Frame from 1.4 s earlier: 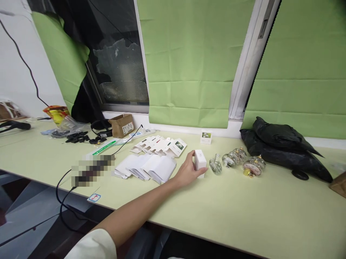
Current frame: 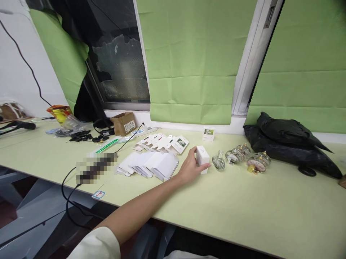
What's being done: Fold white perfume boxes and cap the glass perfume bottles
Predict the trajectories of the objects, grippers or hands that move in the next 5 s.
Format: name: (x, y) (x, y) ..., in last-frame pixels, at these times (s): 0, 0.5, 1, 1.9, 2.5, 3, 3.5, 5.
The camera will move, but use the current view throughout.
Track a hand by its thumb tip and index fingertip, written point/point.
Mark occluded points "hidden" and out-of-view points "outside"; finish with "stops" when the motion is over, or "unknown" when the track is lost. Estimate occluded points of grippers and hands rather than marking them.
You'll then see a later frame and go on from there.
white perfume box: (203, 158) (199, 148) stops
round glass perfume bottle: (218, 163) (218, 163) (217, 162) (213, 165) stops
clear perfume bottle cap: (221, 153) (221, 153) (218, 154) (234, 135) (222, 164) stops
left hand: (210, 165)/(199, 148) (202, 155)/(197, 143) (214, 168)/(209, 149) (217, 170)/(213, 165) (215, 169)/(213, 164) (214, 169)/(211, 164) (214, 169)/(210, 165) (215, 170)/(210, 168)

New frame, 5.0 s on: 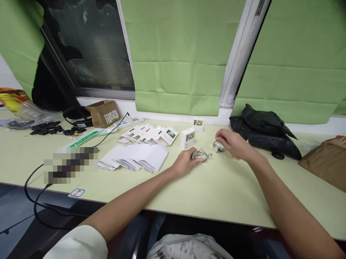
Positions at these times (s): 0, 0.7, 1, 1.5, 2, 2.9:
small metal spray nozzle: hidden hidden hidden (201, 148) (207, 144) (209, 144)
left hand: (203, 160)/(198, 158) (203, 160)/(200, 156) (203, 160)/(200, 156) (203, 159)/(199, 157) (201, 154)/(201, 147) (200, 151)/(201, 147)
right hand: (219, 138)/(218, 140) (218, 160)/(218, 161) (213, 150)/(212, 152) (205, 148)/(200, 148) (210, 144)/(207, 143) (212, 143)/(210, 144)

